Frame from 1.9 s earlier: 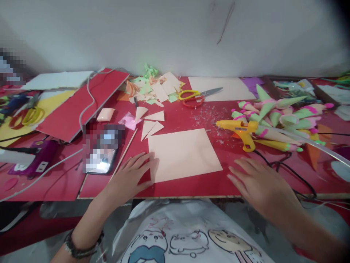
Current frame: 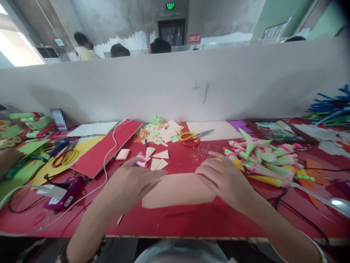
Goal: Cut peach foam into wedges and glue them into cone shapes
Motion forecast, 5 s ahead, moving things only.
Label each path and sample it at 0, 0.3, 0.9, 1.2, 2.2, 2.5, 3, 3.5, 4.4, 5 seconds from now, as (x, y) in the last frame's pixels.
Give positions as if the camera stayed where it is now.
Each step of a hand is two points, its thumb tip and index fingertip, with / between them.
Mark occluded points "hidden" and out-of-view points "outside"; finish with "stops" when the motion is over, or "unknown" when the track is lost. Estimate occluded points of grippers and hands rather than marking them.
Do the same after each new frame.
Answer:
peach foam sheet: (179, 189) (194, 208) (191, 192) (174, 191) (177, 187) (180, 171) (169, 164) (178, 184) (178, 180) (176, 183)
left hand: (159, 177)/(166, 175) (181, 180)/(178, 188) (158, 169)/(160, 168) (172, 175)/(168, 184) (148, 175)/(150, 177) (145, 191)/(153, 170) (171, 179)/(175, 172) (185, 194)/(178, 181) (156, 182)/(159, 188) (144, 163)/(146, 138)
right hand: (201, 174)/(198, 174) (192, 181)/(194, 190) (198, 174)/(198, 182) (187, 170)/(187, 177) (198, 171)/(195, 179) (205, 162)/(203, 168) (171, 197)/(174, 174) (173, 202)/(176, 182) (200, 162)/(198, 169) (209, 166)/(213, 179)

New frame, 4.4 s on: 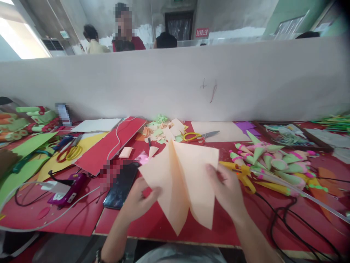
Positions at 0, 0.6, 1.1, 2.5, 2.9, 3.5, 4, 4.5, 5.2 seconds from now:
peach foam sheet: (183, 184) (181, 189) (190, 196) (185, 198) (184, 195) (181, 186) (174, 181) (177, 193) (180, 185)
left hand: (160, 186)/(163, 192) (150, 169)/(152, 142) (163, 156)/(168, 152) (168, 152)/(157, 166) (166, 152)/(158, 166) (137, 167)/(131, 157) (129, 174)/(129, 184) (126, 173)/(125, 187) (133, 171)/(133, 183)
right hand: (207, 167)/(205, 175) (219, 174)/(222, 189) (219, 176)/(211, 178) (223, 167)/(237, 185) (219, 167)/(230, 184) (228, 165)/(232, 180) (215, 173)/(210, 175) (223, 171)/(226, 185) (230, 169)/(237, 185)

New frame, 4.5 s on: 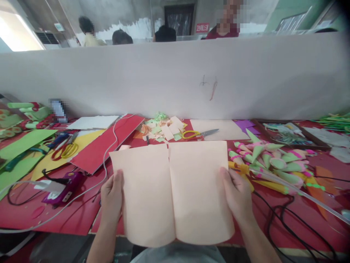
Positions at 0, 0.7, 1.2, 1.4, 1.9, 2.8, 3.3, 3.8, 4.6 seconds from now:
peach foam sheet: (174, 193) (178, 185) (177, 192) (177, 192) (174, 192) (180, 192) (218, 175) (243, 167) (205, 171)
peach foam half sheet: hidden hidden hidden hidden hidden hidden hidden (131, 172) (148, 150)
left hand: (122, 173)/(121, 187) (129, 171)/(129, 182) (128, 170)/(127, 180) (128, 170)/(127, 183) (128, 173)/(123, 188) (126, 173)/(123, 186) unknown
right hand: (221, 170)/(224, 184) (229, 168)/(236, 184) (228, 170)/(238, 187) (228, 169)/(238, 185) (219, 169)/(225, 182) (228, 170)/(234, 184) (250, 165)/(247, 178) (277, 170)/(283, 189) (235, 168)/(231, 164)

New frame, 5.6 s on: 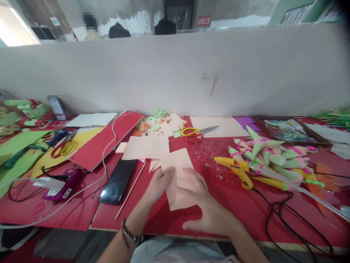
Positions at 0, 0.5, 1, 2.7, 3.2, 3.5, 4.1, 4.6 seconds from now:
peach foam sheet: (180, 178) (189, 192) (191, 191) (191, 202) (188, 200) (190, 203) (184, 213) (184, 205)
left hand: (175, 168)/(180, 171) (180, 172)/(184, 176) (185, 173)/(189, 182) (184, 179)/(188, 185) (180, 177)/(185, 185) (177, 182)/(180, 183) (174, 190)/(163, 200) (177, 185)/(167, 199)
right hand: (185, 222)/(175, 185) (196, 175)/(189, 170) (196, 175)/(193, 174) (205, 173)/(202, 181) (201, 172)/(201, 185) (195, 175)/(204, 189) (185, 195)/(199, 205) (187, 186)/(182, 187)

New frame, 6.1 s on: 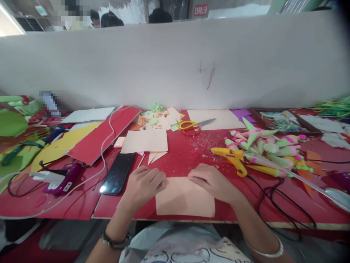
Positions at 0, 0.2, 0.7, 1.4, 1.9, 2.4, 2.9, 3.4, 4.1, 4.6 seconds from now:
peach foam sheet: (184, 197) (194, 191) (189, 198) (186, 187) (182, 172) (180, 189) (180, 194) (187, 185) (182, 191) (183, 189)
left hand: (160, 174)/(159, 182) (146, 168)/(149, 172) (177, 184)/(170, 192) (167, 176)/(163, 187) (175, 177)/(179, 168) (184, 196)/(183, 190) (183, 186)/(178, 191) (162, 174)/(159, 184) (170, 160)/(173, 162) (166, 157)/(161, 170)
right hand: (187, 177)/(191, 186) (197, 174)/(198, 182) (183, 180)/(184, 187) (191, 173)/(192, 179) (195, 164)/(195, 162) (175, 202)/(183, 186) (175, 203)/(177, 185) (209, 162)/(210, 170) (200, 166)/(199, 173) (203, 163)/(202, 170)

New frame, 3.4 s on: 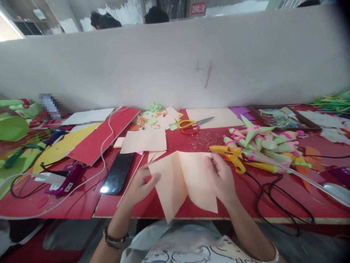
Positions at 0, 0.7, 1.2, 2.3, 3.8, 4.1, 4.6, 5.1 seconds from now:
peach foam sheet: (184, 183) (179, 188) (180, 186) (195, 173) (190, 173) (189, 176) (186, 173) (186, 172)
small peach foam rectangle: hidden hidden hidden (162, 181) (154, 151) stops
left hand: (160, 173)/(157, 183) (167, 158)/(171, 161) (164, 155)/(158, 169) (151, 164)/(147, 173) (186, 190)/(185, 172) (180, 192)/(183, 172) (182, 189)/(182, 166) (182, 189)/(181, 165)
right hand: (206, 160)/(207, 168) (197, 163)/(196, 171) (200, 161)/(199, 167) (211, 158)/(211, 165) (205, 183)/(197, 184) (197, 184)/(194, 188) (182, 172)/(184, 173) (182, 169)/(185, 172)

